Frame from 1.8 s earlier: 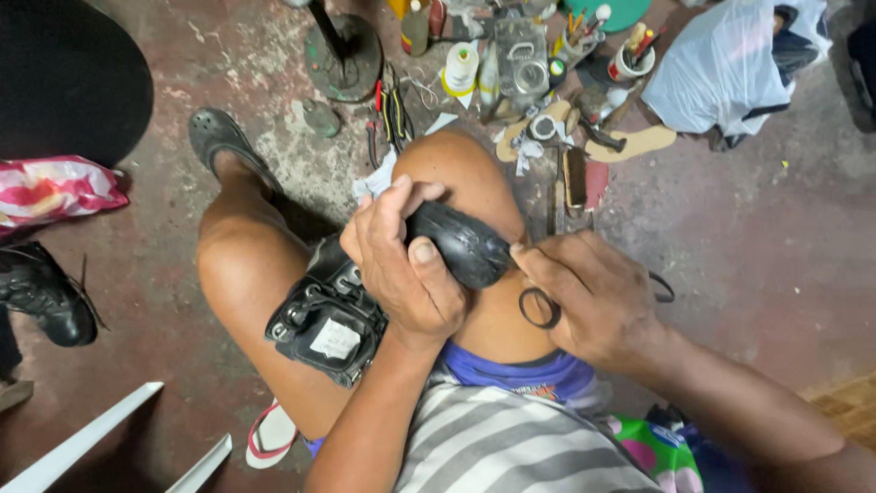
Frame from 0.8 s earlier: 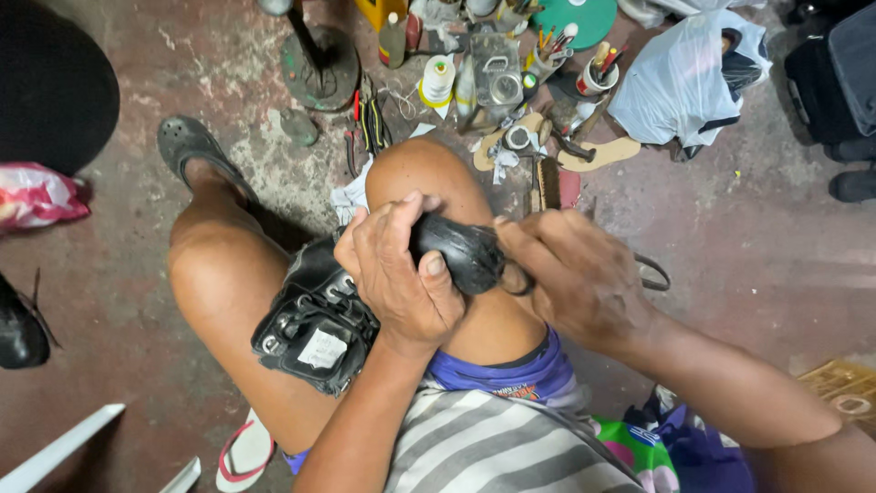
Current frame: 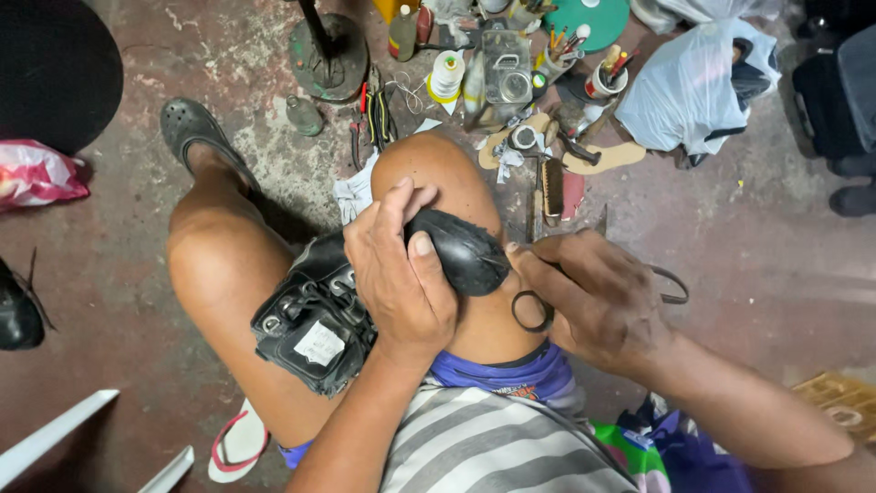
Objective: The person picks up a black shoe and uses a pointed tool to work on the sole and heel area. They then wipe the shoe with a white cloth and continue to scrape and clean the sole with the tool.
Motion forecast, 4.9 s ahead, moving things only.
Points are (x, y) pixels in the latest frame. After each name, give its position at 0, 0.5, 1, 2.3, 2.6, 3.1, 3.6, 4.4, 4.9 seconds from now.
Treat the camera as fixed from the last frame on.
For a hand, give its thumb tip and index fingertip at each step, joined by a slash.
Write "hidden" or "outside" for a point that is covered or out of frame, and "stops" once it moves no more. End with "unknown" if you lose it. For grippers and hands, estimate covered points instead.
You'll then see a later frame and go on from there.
dark metal scissors: (575, 281) (555, 243) (562, 233) (563, 216) (544, 210) (566, 215) (560, 209) (573, 229) (573, 223)
left hand: (423, 233)/(401, 181) (414, 238)/(394, 190) (401, 238)/(373, 194) (401, 248)/(376, 203) (400, 249)/(374, 207) (401, 253)/(376, 209) (405, 253)/(383, 209) (400, 247)/(376, 199) (399, 248)/(377, 200)
right hand: (529, 296)/(513, 255) (539, 256)/(487, 225) (550, 257)/(486, 228) (557, 244)/(490, 230) (537, 236)/(488, 227) (562, 253)/(516, 242) (554, 237)/(506, 230) (569, 256)/(502, 240) (562, 255)/(504, 238)

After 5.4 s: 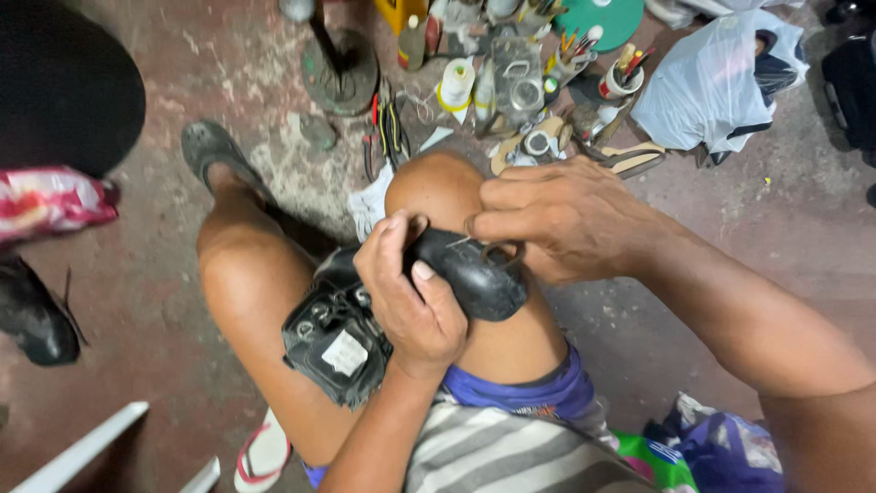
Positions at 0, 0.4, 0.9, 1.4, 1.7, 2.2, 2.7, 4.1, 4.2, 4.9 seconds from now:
black lace-up boot with white tongue label: (386, 305) (384, 305) (386, 307) (389, 306) (390, 307) (415, 297) (403, 297) (393, 298) (393, 300) (336, 318)
dark metal scissors: (545, 216) (590, 249) (580, 242) (563, 237) (560, 230) (618, 223) (584, 259) (585, 252) (565, 249) (594, 210)
left hand: (417, 263)/(394, 217) (412, 258)/(392, 209) (414, 260)/(394, 211) (416, 258)/(396, 209) (420, 265)/(403, 221) (516, 328)/(425, 203) (485, 308)/(431, 198) (479, 310)/(431, 204) (475, 315)/(431, 208) (387, 289)/(343, 260)
right hand: (521, 249)/(488, 234) (569, 276)/(513, 256) (547, 271)/(510, 251) (548, 267)/(508, 253) (548, 255)/(511, 239) (584, 225)/(567, 196) (559, 279)/(515, 243) (576, 286)/(511, 251) (569, 269)/(511, 253) (545, 257)/(527, 187)

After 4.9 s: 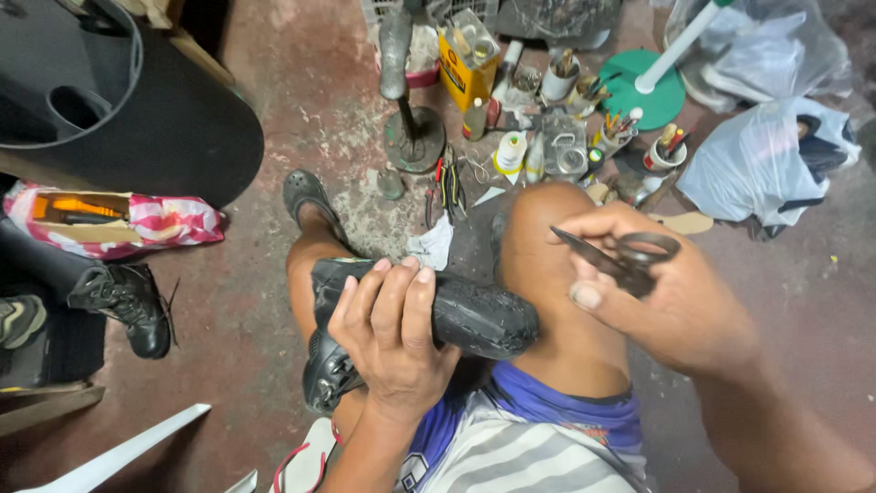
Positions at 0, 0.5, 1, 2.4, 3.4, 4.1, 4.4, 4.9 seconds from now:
black lace-up boot with white tongue label: (408, 320) (345, 330) (326, 334) (330, 331) (300, 348) (310, 344) stops
dark metal scissors: (619, 260) (481, 274) (473, 277) (459, 285) (430, 310) (439, 295) (443, 309) (437, 295)
left hand: (447, 309)/(424, 272) (417, 327)/(352, 265) (390, 306)/(350, 271) (425, 328)/(377, 287) (378, 330)/(333, 269) (384, 325)/(341, 267) stops
right hand: (577, 293)/(566, 239) (467, 295)/(445, 268) (467, 272)/(440, 272) (434, 304)/(413, 284) (404, 314)/(396, 290) (416, 302)/(402, 275) (409, 315)/(403, 292) (406, 294)/(400, 275)

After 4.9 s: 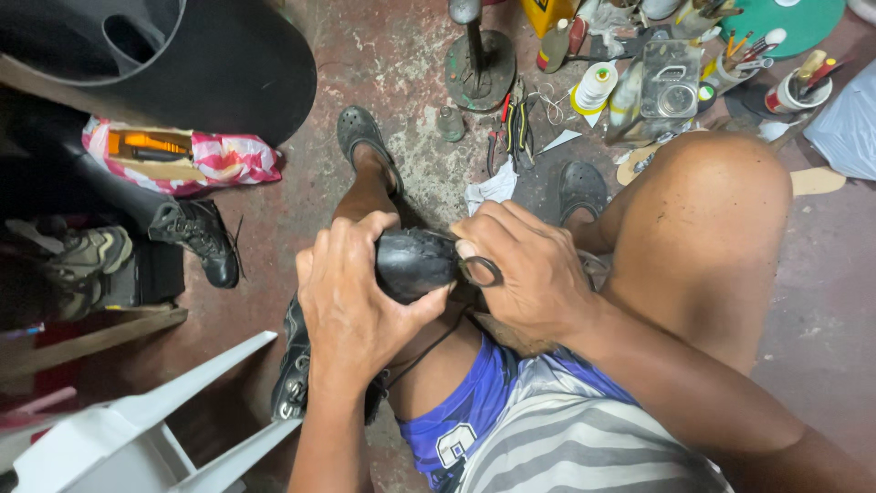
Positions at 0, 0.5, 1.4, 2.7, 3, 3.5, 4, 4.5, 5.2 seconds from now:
black lace-up boot with white tongue label: (359, 304) (363, 301) (358, 307) (355, 309) (355, 311) (357, 308) (365, 309) (377, 306) (451, 337)
dark metal scissors: (504, 257) (512, 278) (508, 282) (499, 269) (509, 276) (510, 287) (512, 245) (562, 224) (564, 293)
left hand: (443, 282)/(393, 218) (448, 288)/(394, 222) (454, 290)/(380, 200) (452, 279)/(369, 192) (454, 289)/(372, 193) (464, 278)/(375, 199) (462, 292)/(377, 209) (466, 295)/(404, 196) (499, 310)/(424, 185)
right hand: (466, 252)/(461, 229) (468, 285)/(461, 250) (475, 292)/(460, 252) (468, 266)/(464, 249) (474, 284)/(469, 254) (479, 300)/(466, 265) (495, 236)/(486, 215) (535, 221)/(529, 204) (529, 275)/(521, 251)

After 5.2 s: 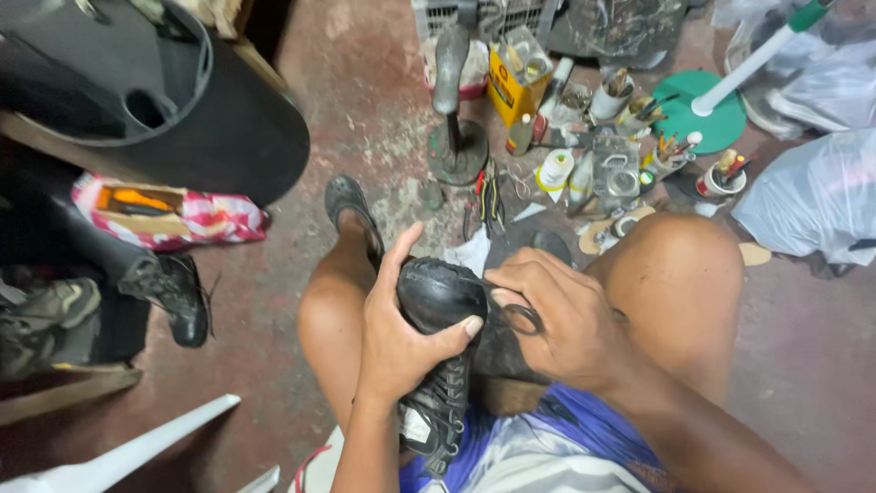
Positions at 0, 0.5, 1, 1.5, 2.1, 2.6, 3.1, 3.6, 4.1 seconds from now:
black lace-up boot with white tongue label: (438, 349) (453, 361) (447, 363) (451, 377) stops
dark metal scissors: (531, 307) (528, 332) (514, 325) (519, 326) (549, 342) (548, 347) (542, 344) stops
left hand: (480, 323)/(419, 224) (489, 337)/(441, 258) (481, 336)/(433, 271) (473, 355)/(440, 280) (492, 360)/(445, 285) (489, 362)/(441, 287) (494, 358)/(440, 293) stops
right hand: (503, 295)/(497, 271) (501, 338)/(490, 304) (500, 337)/(481, 307) (504, 324)/(497, 301) (524, 354)/(495, 324) (518, 365)/(502, 330) (527, 371)/(490, 330) (519, 362)/(500, 327) (529, 362)/(489, 329)

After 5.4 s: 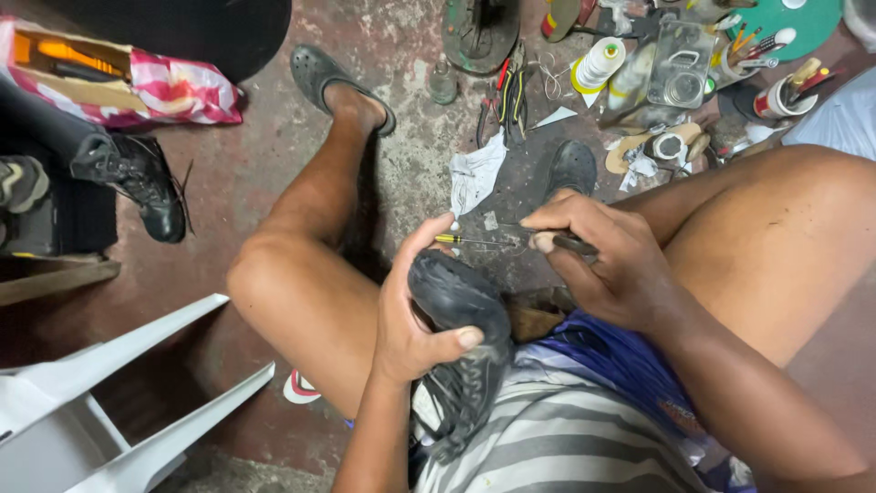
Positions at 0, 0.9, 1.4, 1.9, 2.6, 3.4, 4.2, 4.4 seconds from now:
black lace-up boot with white tongue label: (460, 349) (449, 358) (457, 360) (457, 362) (459, 361) (456, 365) (452, 349) (449, 335)
dark metal scissors: (564, 241) (529, 261) (528, 255) (546, 263) (549, 280) (575, 271) (508, 220) (705, 158)
left hand: (477, 336)/(444, 219) (413, 305)/(442, 229) (428, 310)/(452, 232) (446, 317)/(467, 240) (438, 311)/(467, 235) (428, 327)/(448, 234) (495, 324)/(440, 232) (470, 307)/(424, 213)
right hand: (542, 240)/(531, 217) (479, 288)/(505, 268) (474, 275)/(497, 255) (486, 281)/(521, 268) (497, 297)/(538, 286) (538, 274)/(544, 268) (465, 246)/(497, 232) (620, 168)/(635, 150)

